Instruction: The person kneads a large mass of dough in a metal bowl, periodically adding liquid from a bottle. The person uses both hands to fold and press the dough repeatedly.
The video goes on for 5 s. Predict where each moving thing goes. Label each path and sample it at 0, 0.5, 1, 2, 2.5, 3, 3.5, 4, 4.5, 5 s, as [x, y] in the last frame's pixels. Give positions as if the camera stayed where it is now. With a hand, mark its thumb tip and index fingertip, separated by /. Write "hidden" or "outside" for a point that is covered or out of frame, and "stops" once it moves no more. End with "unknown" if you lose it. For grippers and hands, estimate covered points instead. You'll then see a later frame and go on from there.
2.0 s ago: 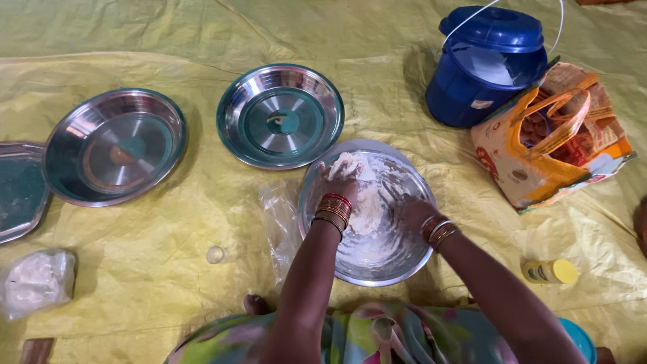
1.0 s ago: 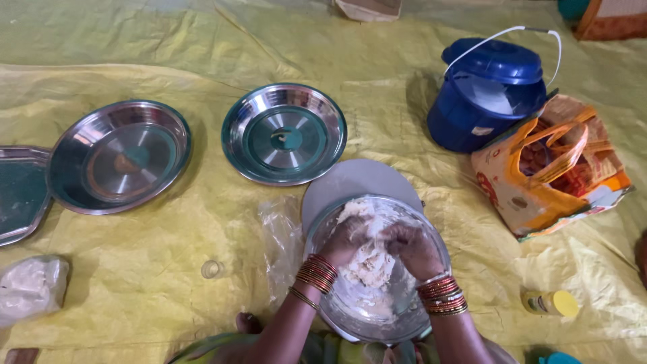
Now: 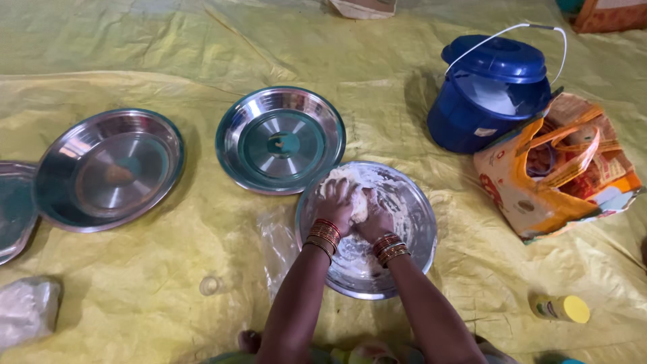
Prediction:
mass of white dough: [353, 199] [358, 197] [356, 202] [353, 221] [352, 223] [356, 220] [357, 231] [350, 233] [363, 225] [372, 249]
floury steel mixing bowl: [366, 231] [366, 228] [366, 233] [364, 238] [365, 239] [366, 239] [368, 244] [368, 244] [368, 242] [368, 248]
left hand: [345, 222]/[358, 185] [350, 206]/[351, 186] [354, 226]/[351, 201] [330, 228]/[366, 188] [340, 228]/[358, 197] [354, 220]/[354, 201] [354, 245]/[348, 208] [339, 260]/[341, 227] [351, 260]/[361, 246] [361, 262]/[372, 219]
right hand: [349, 225]/[372, 186] [361, 213]/[376, 202] [356, 231]/[372, 194] [350, 240]/[384, 201] [349, 235]/[369, 214] [356, 228]/[375, 222] [361, 256]/[380, 211] [359, 253]/[371, 220] [403, 252]/[390, 230] [377, 272]/[386, 222]

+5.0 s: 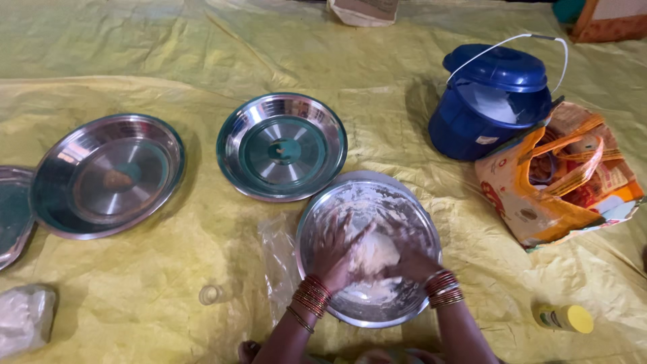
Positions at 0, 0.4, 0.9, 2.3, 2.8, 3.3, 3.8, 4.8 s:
mass of white dough: [372, 253] [364, 241] [358, 228] [374, 247] [372, 250] [369, 250] [368, 245] [366, 225]
left hand: [361, 266]/[372, 222] [360, 251]/[353, 216] [347, 226]/[341, 204] [349, 256]/[348, 253] [340, 257]/[346, 240] [343, 250]/[352, 222] [350, 264]/[368, 225] [358, 237]/[345, 208]
right hand: [377, 275]/[387, 225] [361, 255]/[378, 225] [367, 235]/[380, 226] [392, 211]/[383, 209] [414, 236]/[408, 234] [379, 246]/[385, 224] [367, 271]/[390, 226] [382, 228]/[393, 221]

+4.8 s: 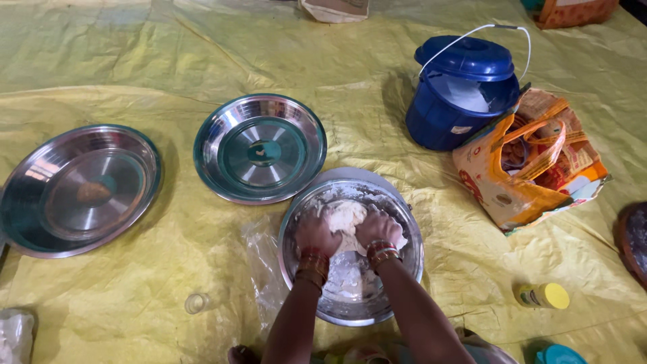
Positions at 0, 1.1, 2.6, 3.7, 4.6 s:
mass of white dough: [348, 222] [355, 241] [353, 222] [354, 224] [354, 228]
left hand: [340, 234]/[325, 207] [322, 226]/[342, 219] [354, 247]/[346, 201] [350, 231]/[350, 198] [348, 243]/[341, 204]
right hand: [364, 224]/[374, 216] [364, 246]/[368, 224] [350, 245]/[357, 199] [365, 245]/[364, 208] [347, 246]/[366, 204]

